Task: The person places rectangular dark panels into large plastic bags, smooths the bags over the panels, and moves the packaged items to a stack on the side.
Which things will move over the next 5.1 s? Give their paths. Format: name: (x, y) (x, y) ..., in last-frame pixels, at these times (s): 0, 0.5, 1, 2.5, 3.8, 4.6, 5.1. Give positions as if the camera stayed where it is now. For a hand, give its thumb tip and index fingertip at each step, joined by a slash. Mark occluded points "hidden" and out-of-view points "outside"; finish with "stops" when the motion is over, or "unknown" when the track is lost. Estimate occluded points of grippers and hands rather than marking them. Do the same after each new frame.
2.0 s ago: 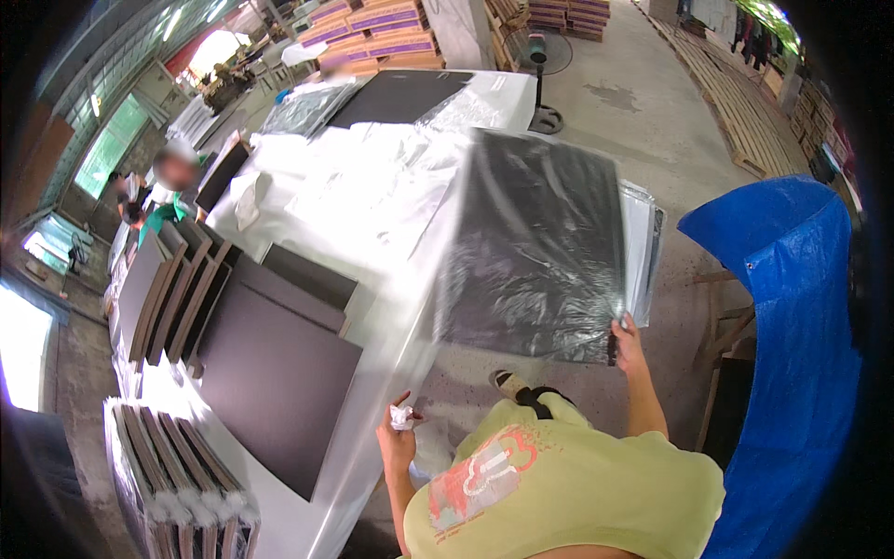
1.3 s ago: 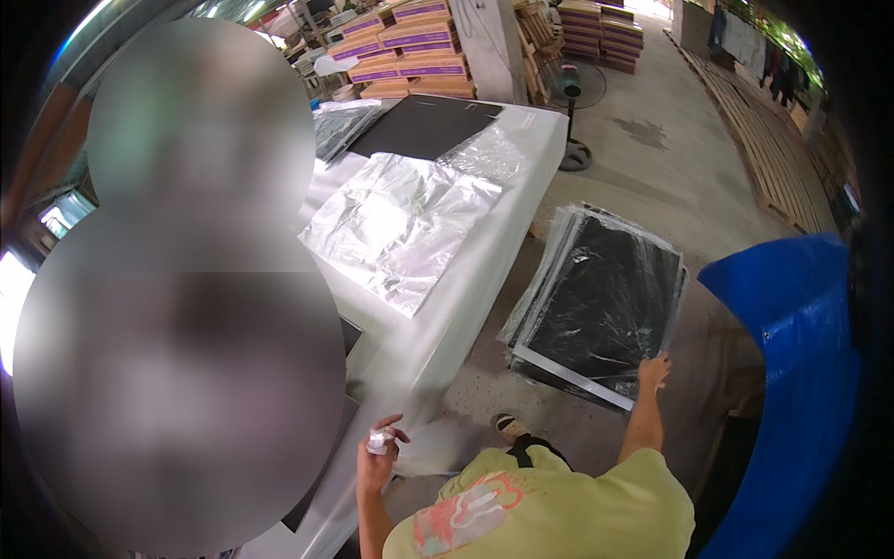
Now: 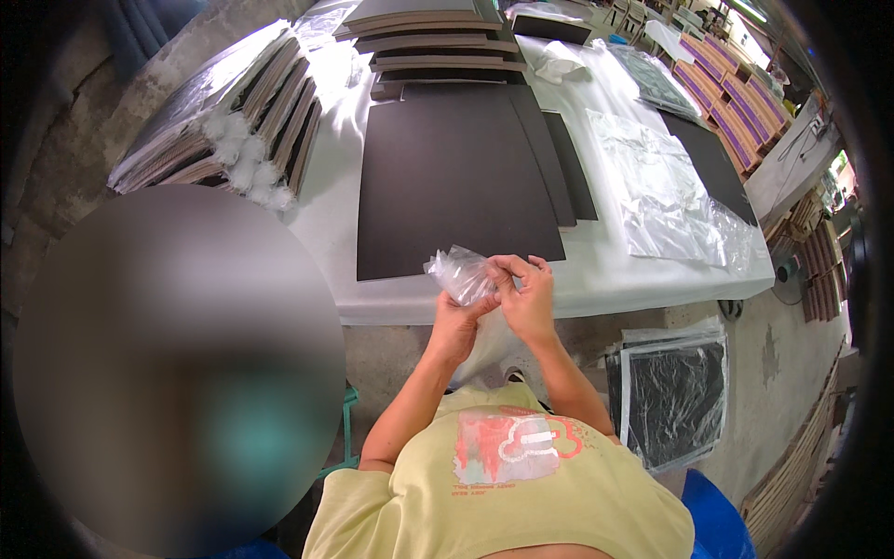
bundle of clear plastic bags: (462, 277) (441, 300) (274, 401) (324, 352) (395, 384) (364, 372) (379, 358)
clear plastic bag: hidden hidden hidden (449, 354) (539, 342) (525, 324) (531, 311)
left hand: (493, 291)/(484, 275) (416, 279)/(430, 294) (227, 379)/(239, 387) (354, 341)/(326, 322) (410, 415)/(425, 388) (356, 395)/(383, 356) (372, 392)/(393, 357)
right hand: (485, 269)/(490, 265) (504, 261)/(500, 261) (553, 282)/(553, 277) (527, 314)/(529, 289) (663, 239)/(649, 248) (615, 243)/(607, 236) (623, 258)/(633, 237)

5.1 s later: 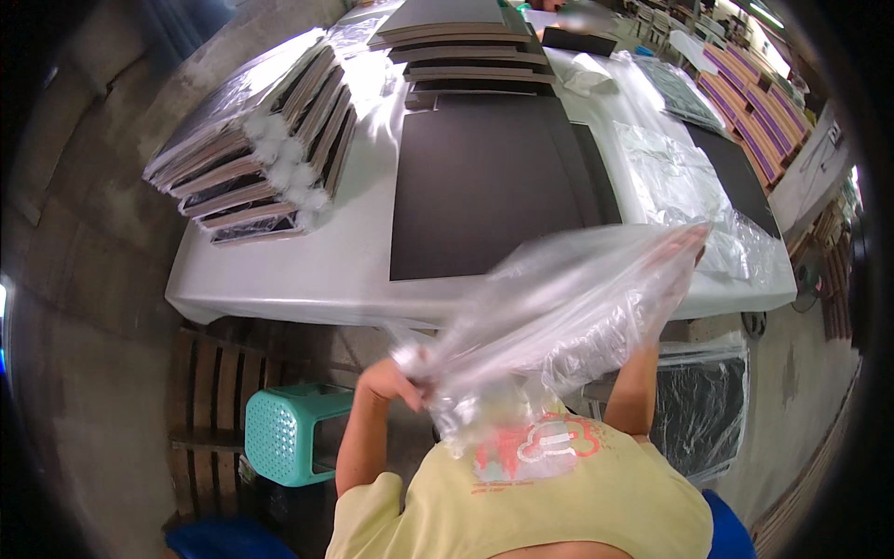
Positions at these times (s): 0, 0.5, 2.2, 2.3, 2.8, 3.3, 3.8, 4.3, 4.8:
bundle of clear plastic bags: (409, 355) (337, 350) (356, 326) (366, 316) (163, 198) (408, 252) (381, 340) (386, 343) (347, 413)
dark panel with white back: (482, 189) (482, 189) (484, 223) (482, 228) (474, 214) (487, 75) (509, 271) (500, 283) (512, 284)
clear plastic bag: (559, 314) (477, 335) (487, 319) (487, 312) (478, 204) (494, 61) (515, 185) (498, 254) (509, 286)
left hand: (400, 387)/(422, 355) (353, 372)/(375, 318) (382, 326)/(379, 306) (386, 322)/(384, 309) (247, 193)/(258, 169) (344, 137)/(333, 140) (407, 268)/(390, 241) (388, 344)/(380, 335) (364, 394)/(359, 391)
right hand: (648, 265)/(658, 245) (585, 332)/(584, 291) (594, 322)/(599, 314) (591, 302)/(596, 292) (714, 209)/(705, 188) (635, 133)/(639, 135) (598, 264)/(616, 240) (618, 327)/(623, 340) (643, 390)/(646, 387)

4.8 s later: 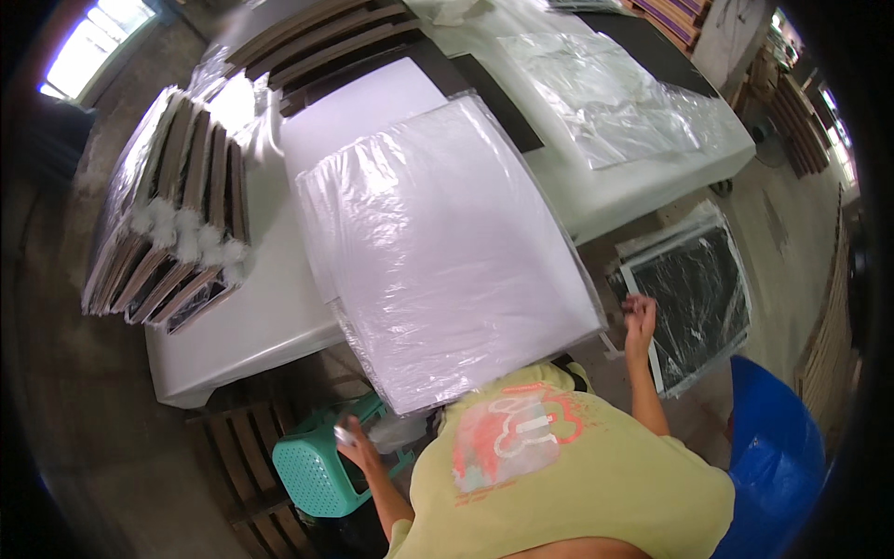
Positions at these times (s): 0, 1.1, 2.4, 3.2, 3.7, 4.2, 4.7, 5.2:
bundle of clear plastic bags: (349, 437) (461, 333) (419, 319) (382, 319) (403, 325) (264, 400) (239, 404) (255, 384)
dark panel with white back: (444, 252) (682, 313) (692, 303) stops
clear plastic bag: (444, 252) (682, 313) (692, 303) stops
clear plastic bag: hidden hidden hidden hidden (453, 321) (404, 384) (380, 363) (425, 356)
left hand: (356, 414)/(351, 411) (479, 324)/(477, 333) (348, 318)/(375, 319) (415, 296)/(412, 291) (429, 322)/(425, 317) (276, 392)/(260, 370) (238, 422)/(234, 369) (280, 390)/(282, 362)
right hand: (624, 304)/(627, 299) (685, 380)/(690, 385) (535, 209)/(533, 213) (428, 293)/(420, 282) (450, 262)/(441, 260) (592, 357)/(574, 355) (517, 320)/(514, 316) (578, 259)/(544, 241)

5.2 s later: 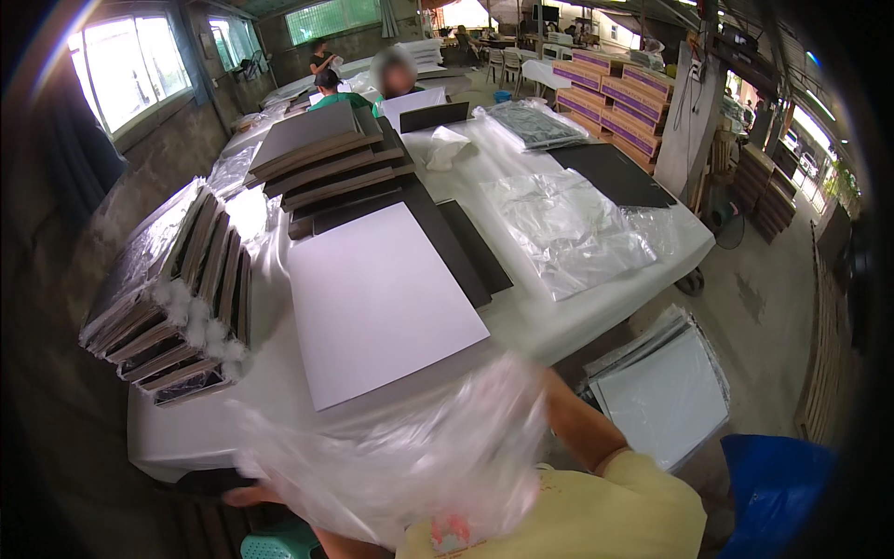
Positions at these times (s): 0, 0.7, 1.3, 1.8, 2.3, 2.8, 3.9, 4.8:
bundle of clear plastic bags: (251, 463) (327, 464) (326, 465) (320, 473) (333, 469) (318, 464) (298, 428) (317, 478)
dark panel with white back: (380, 302) (380, 302) (380, 302) (380, 302) (372, 304) (387, 340) (347, 297) (408, 397)
clear plastic bag: (405, 454) (445, 395) (425, 420) (406, 440) (379, 387) (406, 430) (306, 306) (352, 307)
left hand: (274, 473)/(278, 450) (338, 462)/(344, 436) (335, 467)/(354, 451) (343, 482)/(336, 468) (316, 408)/(310, 399) (339, 462)/(331, 446) (161, 362)/(163, 331) (281, 357)/(272, 348)
right hand: (533, 374)/(504, 363) (548, 276)/(577, 267) (609, 349)/(556, 333) (510, 392)/(506, 371) (493, 336)/(489, 312) (514, 364)/(517, 356) (563, 213)/(545, 187) (479, 294)/(481, 267)

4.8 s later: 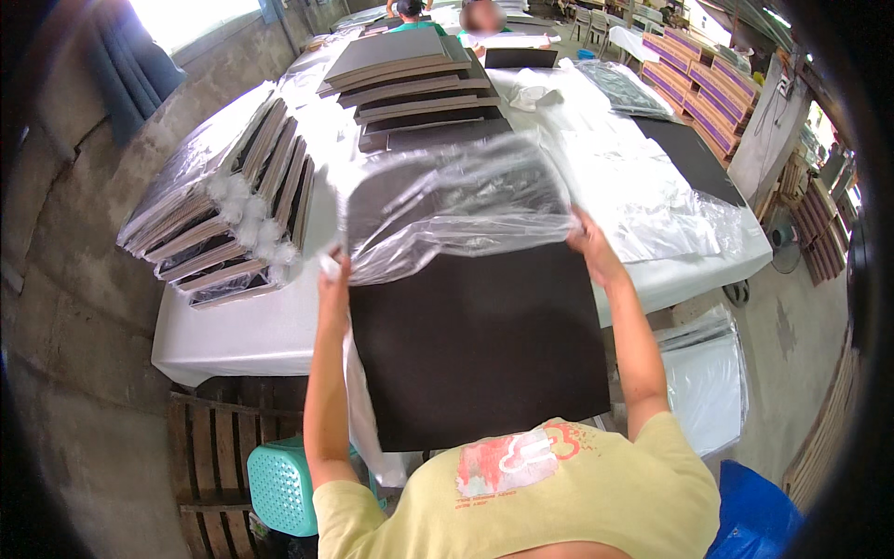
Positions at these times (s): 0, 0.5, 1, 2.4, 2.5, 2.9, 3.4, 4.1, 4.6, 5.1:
bundle of clear plastic bags: (356, 391) (369, 292) (386, 387) (484, 385) (495, 380) (511, 361) (523, 339) (463, 338) (456, 334) (417, 340)
dark panel with white back: (475, 321) (483, 329) (494, 315) (689, 377) (697, 400) (682, 408) (692, 399) stops
clear plastic bag: (458, 207) (473, 240) (489, 282) (688, 378) (696, 400) (681, 409) (692, 399) stops
left hand: (348, 258)/(337, 248) (373, 300)/(363, 285) (384, 389)/(384, 366) (503, 389)/(504, 374) (513, 383)/(516, 365) (532, 361)/(526, 338) (505, 303)/(500, 284) (458, 344)/(456, 337) (456, 334)/(453, 327) (399, 334)/(404, 334)
right hand: (566, 233)/(568, 209) (587, 256)/(590, 248) (611, 326)/(606, 308) (659, 462)/(665, 455) (658, 470)/(665, 466) (671, 465)/(676, 477) (533, 352)/(537, 322) (482, 328)/(483, 332) (486, 316)/(483, 313) (503, 303)/(503, 308)

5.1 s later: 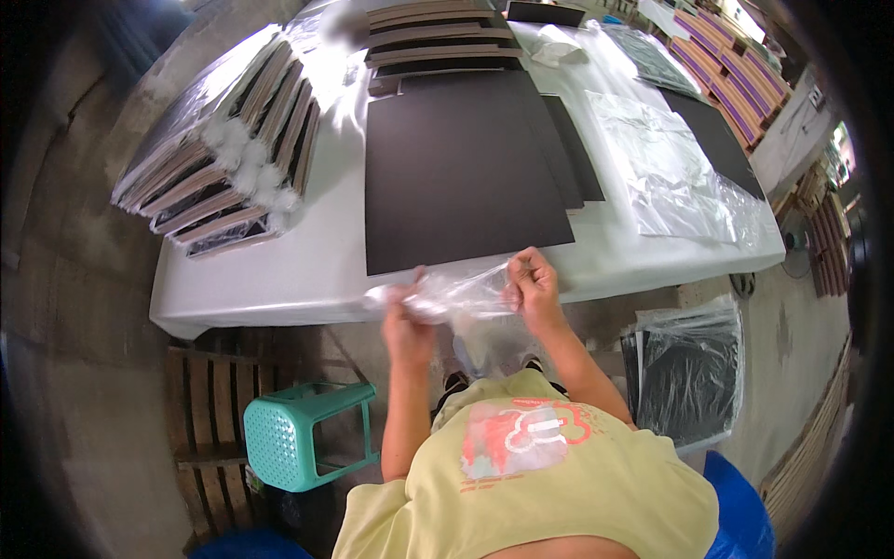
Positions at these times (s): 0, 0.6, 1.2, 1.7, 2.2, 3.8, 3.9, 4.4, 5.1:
bundle of clear plastic bags: (416, 299) (355, 335) (314, 303) (327, 319) (395, 340) (354, 328) (361, 327) (354, 322) (272, 260)
dark panel with white back: (461, 179) (461, 179) (461, 179) (461, 179) (461, 179) (462, 210) (465, 212) (474, 213) (484, 215)
clear plastic bag: (468, 291) (478, 356) (471, 355) (590, 305) (562, 293) (480, 315) (488, 310) (494, 306) (491, 254)
left hand: (397, 291)/(403, 291) (414, 346)/(366, 285) (346, 325)/(328, 277) (328, 322)/(352, 288) (400, 374)/(416, 326) (376, 334)/(374, 316) (384, 332)/(381, 318) (377, 327)/(373, 316) (275, 274)/(296, 246)
right hand: (512, 264)/(511, 269) (491, 301)/(490, 291) (600, 404)/(573, 389) (706, 323)/(682, 294) (730, 291)/(710, 231) (587, 277)/(593, 266) (586, 277)/(592, 269) (595, 282)/(601, 274) (662, 204)/(656, 182)

